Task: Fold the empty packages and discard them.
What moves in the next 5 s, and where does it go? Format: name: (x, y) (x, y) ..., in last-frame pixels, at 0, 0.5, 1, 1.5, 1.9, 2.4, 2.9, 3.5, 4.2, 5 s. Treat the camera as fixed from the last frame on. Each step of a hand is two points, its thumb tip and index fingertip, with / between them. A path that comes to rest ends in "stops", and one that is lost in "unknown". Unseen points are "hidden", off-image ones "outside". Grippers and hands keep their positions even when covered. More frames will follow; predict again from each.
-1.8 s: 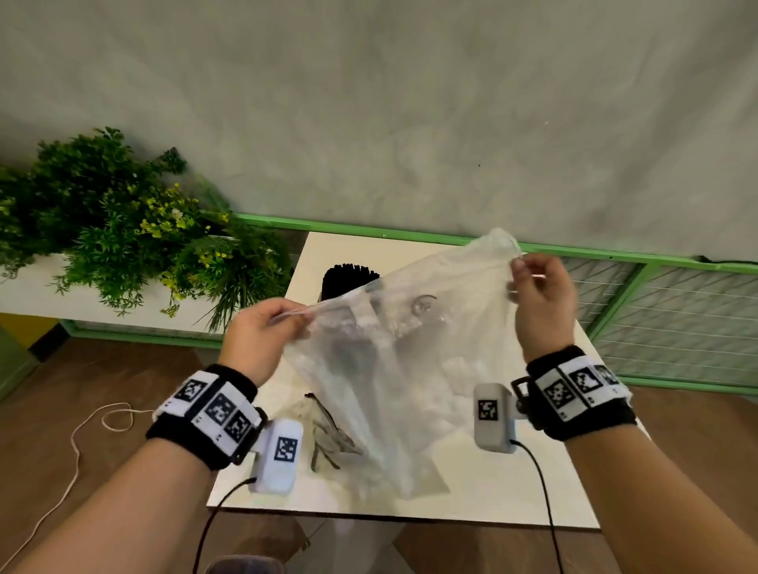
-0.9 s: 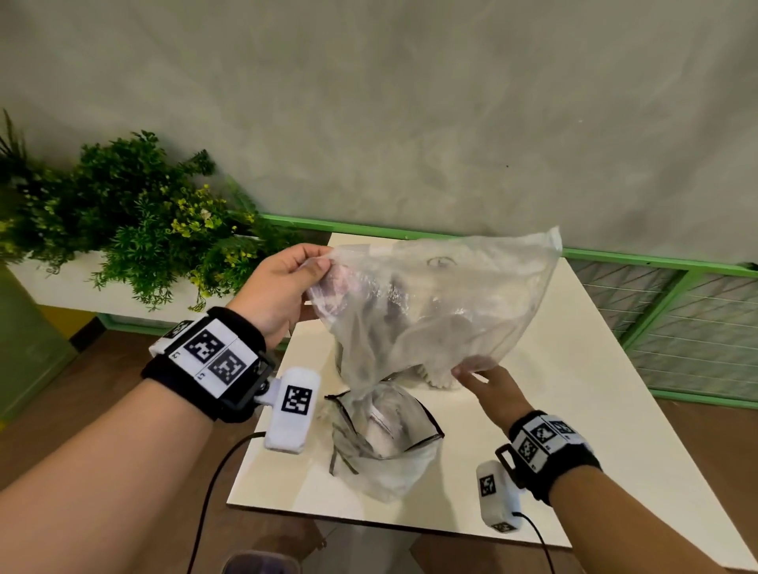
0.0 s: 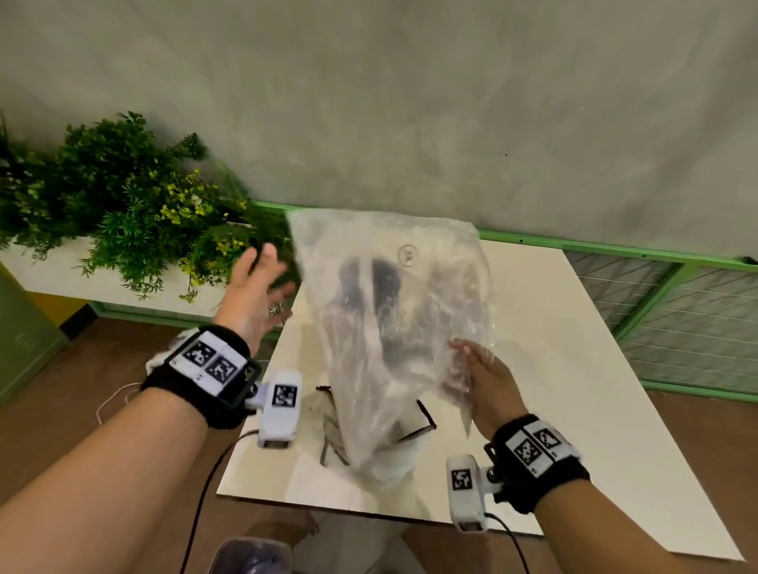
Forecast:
clear plastic bag: (388, 325) (398, 312) (402, 339) (393, 323) (398, 320) (391, 345) (395, 347) (374, 338) (349, 388) (275, 543)
left hand: (270, 245)/(265, 245) (305, 353)/(309, 364) (311, 343)/(292, 298) (311, 329)/(311, 323) (340, 321)/(348, 305) (386, 318)/(415, 319) (392, 325)/(403, 321) (399, 328)/(388, 296) (335, 314)/(343, 324) unknown
right hand: (461, 351)/(448, 349) (471, 346)/(462, 347) (481, 344)/(493, 326) (476, 351)/(477, 339) (452, 331)/(468, 326) (364, 404)/(415, 304) (381, 381)/(404, 333) (386, 385)/(376, 382) (367, 391)/(353, 387) unknown

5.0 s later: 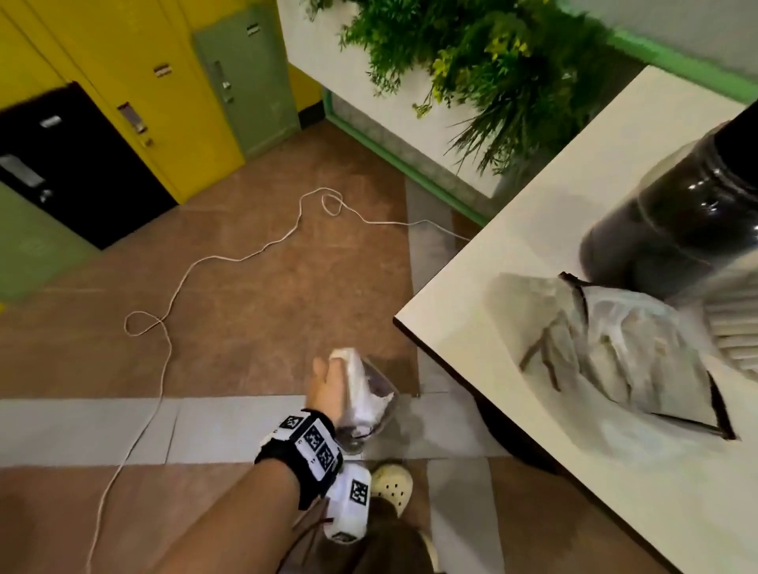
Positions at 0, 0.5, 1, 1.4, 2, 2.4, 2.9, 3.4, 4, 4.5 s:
clear plastic bag: (412, 394) (361, 406) hidden hidden hidden hidden hidden hidden hidden hidden
frosted bag with black zipper: (634, 373) (634, 373) (634, 373) (627, 359) (711, 368) outside (652, 325) (600, 332) (629, 361) (584, 369)

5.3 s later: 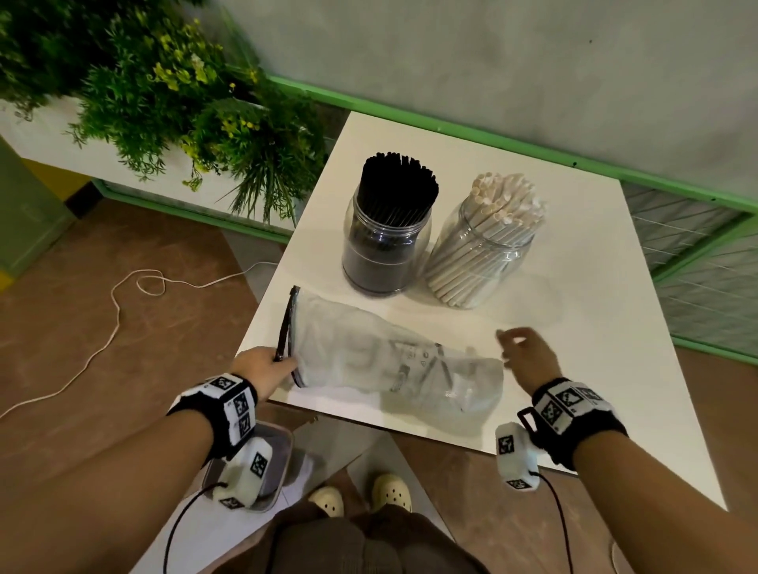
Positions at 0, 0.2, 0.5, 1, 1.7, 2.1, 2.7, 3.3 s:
frosted bag with black zipper: (391, 361) (371, 357) (382, 365) (376, 335) (377, 340) (379, 356) (402, 330) (390, 347)
left hand: (294, 358)/(278, 378) (295, 358)/(280, 367) (336, 382)/(354, 336) (304, 337)/(294, 325) (323, 330)/(318, 331) (310, 331)/(323, 300) (412, 309)/(410, 304) (395, 315)/(394, 321)
right hand: (493, 333)/(501, 343) (457, 343)/(466, 321) (388, 429)/(374, 371) (426, 378)/(415, 364) (429, 373)/(423, 364) (432, 435)/(429, 376) (425, 321)/(403, 312) (377, 371)/(397, 320)

